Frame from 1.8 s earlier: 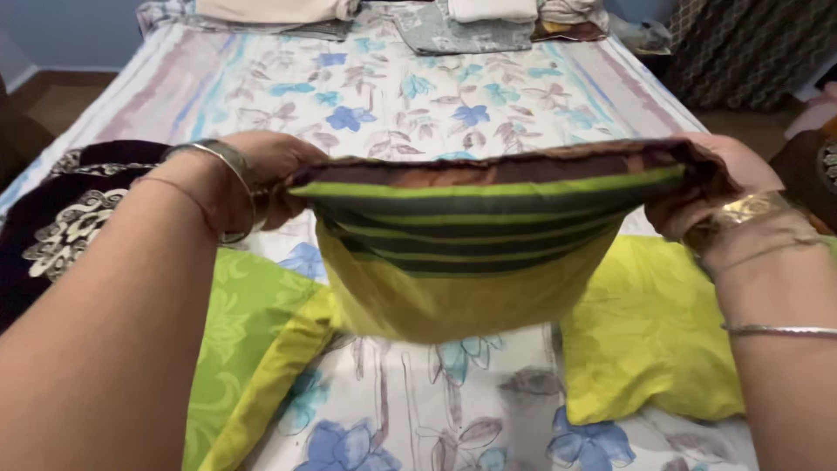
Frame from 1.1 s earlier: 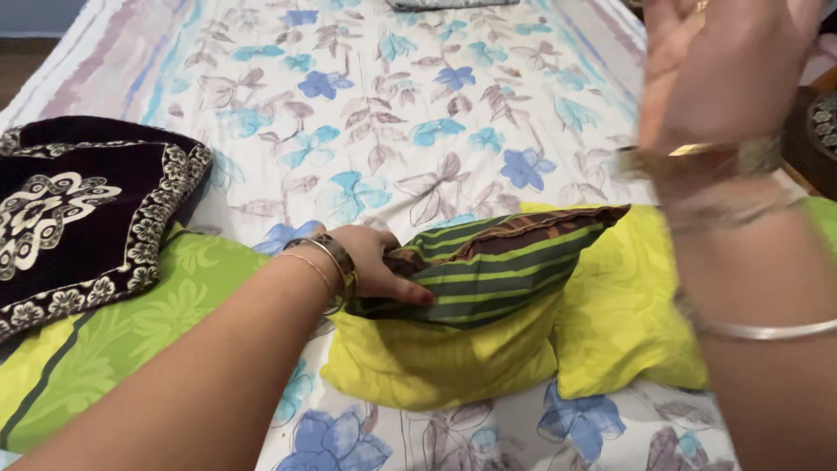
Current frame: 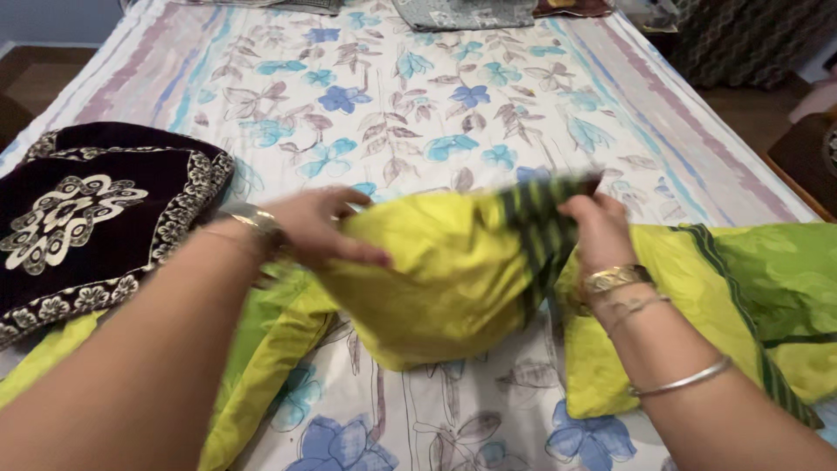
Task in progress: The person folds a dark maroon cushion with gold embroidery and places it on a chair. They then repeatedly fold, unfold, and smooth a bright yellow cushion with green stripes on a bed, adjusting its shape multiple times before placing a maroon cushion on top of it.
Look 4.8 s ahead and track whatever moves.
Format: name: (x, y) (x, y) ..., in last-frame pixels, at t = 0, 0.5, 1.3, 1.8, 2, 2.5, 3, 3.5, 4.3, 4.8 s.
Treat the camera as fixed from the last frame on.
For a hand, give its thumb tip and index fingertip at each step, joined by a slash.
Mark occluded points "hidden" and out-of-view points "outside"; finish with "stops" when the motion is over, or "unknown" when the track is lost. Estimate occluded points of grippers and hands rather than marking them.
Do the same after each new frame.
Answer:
yellow cushion with green stripes: (445, 272) (458, 279) (454, 266) (454, 280) (454, 298) (454, 310) (451, 305) (442, 263) (411, 334) (412, 340)
maroon embroidered cushion cover: (81, 229) (81, 229) (81, 229) (81, 229) (81, 229) (81, 229) (81, 229) (81, 229) (81, 229) outside
left hand: (379, 265)/(361, 204) (416, 309)/(416, 241) (379, 304)/(340, 225) (394, 301)/(380, 233) (420, 326)/(404, 258) (405, 313)/(398, 302) (396, 315)/(363, 254) (292, 128)/(278, 123) (368, 323)/(368, 302) (69, 249)/(59, 273)
right hand: (564, 191)/(563, 191) (449, 241)/(461, 201) (486, 205)/(488, 202) (566, 222)/(557, 221) (578, 157)/(618, 140) (412, 321)/(420, 280) (545, 247)/(539, 270) (573, 133)/(570, 154) (443, 330)/(445, 293) (376, 332)/(387, 301)

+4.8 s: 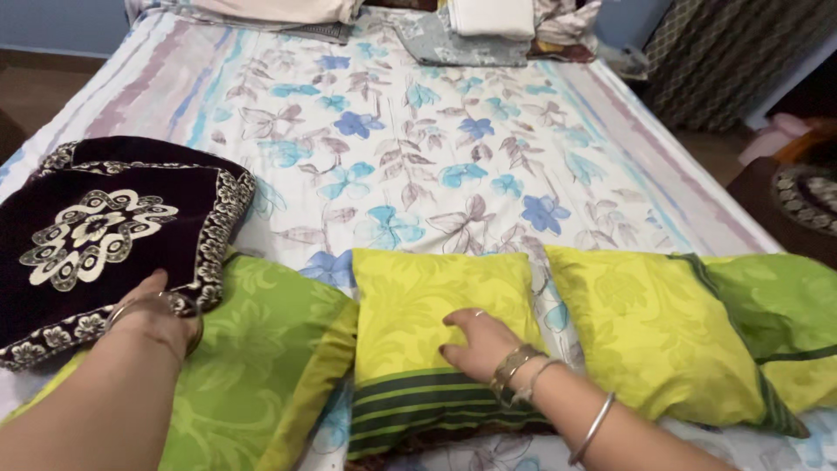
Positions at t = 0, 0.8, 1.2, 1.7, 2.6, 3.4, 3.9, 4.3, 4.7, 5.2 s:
yellow cushion with green stripes: (445, 347) (445, 347) (445, 347) (445, 347) (445, 347) (463, 351) (481, 320) (604, 327) (654, 311) (477, 348)
maroon embroidered cushion cover: (102, 246) (82, 165) (407, 208) (550, 226) (473, 218) (439, 232) (436, 215) (421, 247) (429, 248) (424, 225)
left hand: (142, 267)/(126, 289) (204, 96)/(191, 112) (372, 39)/(393, 52) (500, 66)/(485, 72) (384, 120)/(370, 127) (426, 294)/(424, 256) (407, 240)/(408, 230) (414, 307)/(417, 303) (441, 296)/(437, 302) (421, 313)/(387, 338)
right hand: (445, 350)/(448, 321) (368, 336)/(392, 290) (434, 266)/(518, 180) (594, 204)/(598, 191) (561, 112)/(569, 105) (508, 312)/(543, 329) (531, 282)/(544, 292) (653, 289)/(637, 279) (758, 266)/(734, 247) (567, 321)/(561, 328)

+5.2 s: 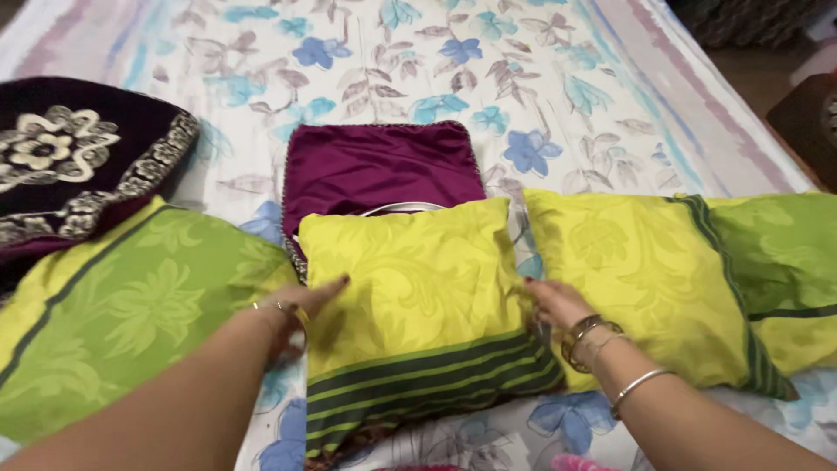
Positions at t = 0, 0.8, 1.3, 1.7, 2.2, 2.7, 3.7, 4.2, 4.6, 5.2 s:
yellow cushion with green stripes: (418, 314) (409, 301) (411, 298) (414, 296) (419, 291) (407, 290) (402, 292) (375, 261) (393, 271) (413, 315)
maroon embroidered cushion cover: (382, 177) (382, 177) (382, 177) (377, 170) (356, 170) (370, 153) (378, 168) (366, 156) (373, 172) (373, 172)
left hand: (344, 278)/(316, 305) (356, 283)/(313, 298) (343, 232)/(314, 261) (359, 193)/(378, 185) (387, 192)/(392, 186) (384, 170)/(412, 147) (318, 219)/(307, 215) (315, 222)/(303, 217) (339, 232)/(291, 239) (342, 291)/(313, 300)
right hand: (524, 282)/(522, 289) (489, 266)/(500, 270) (477, 212)/(487, 237) (479, 243)/(475, 232) (473, 245)/(468, 233) (455, 219)/(460, 212) (348, 243)/(378, 220) (347, 182)/(352, 179) (469, 220)/(495, 212) (474, 284)/(499, 283)

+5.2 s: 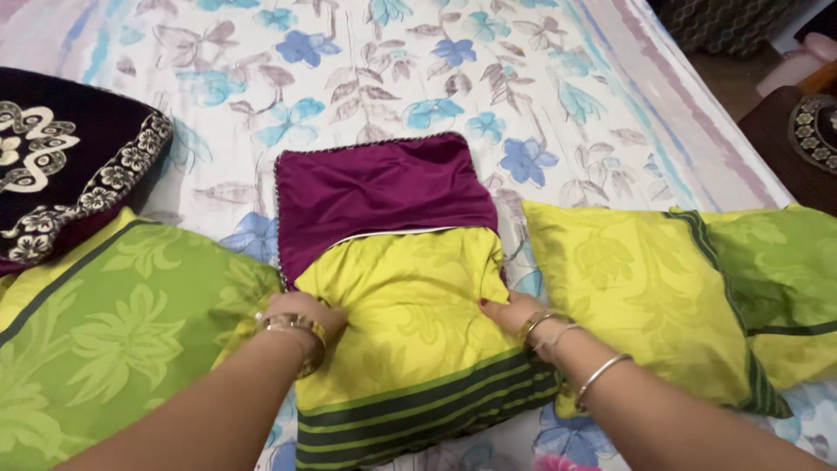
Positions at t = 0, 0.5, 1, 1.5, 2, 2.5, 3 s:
yellow cushion with green stripes: (418, 340) (422, 332) (383, 385) (396, 357) (424, 363) (423, 357) (463, 390)
maroon embroidered cushion cover: (382, 196) (382, 196) (382, 196) (382, 196) (382, 196) (382, 196) (396, 218)
left hand: (341, 310)/(306, 318) (355, 346)/(310, 369) (323, 368)/(324, 339) (355, 321)/(400, 273) (336, 300)/(307, 326) (321, 364)/(315, 357) (383, 238)/(366, 231)
right hand: (480, 304)/(503, 301) (504, 314)/(531, 317) (526, 353)/(538, 350) (510, 269)/(485, 267) (507, 301)/(509, 310) (490, 311)/(503, 300) (558, 366)/(548, 358)

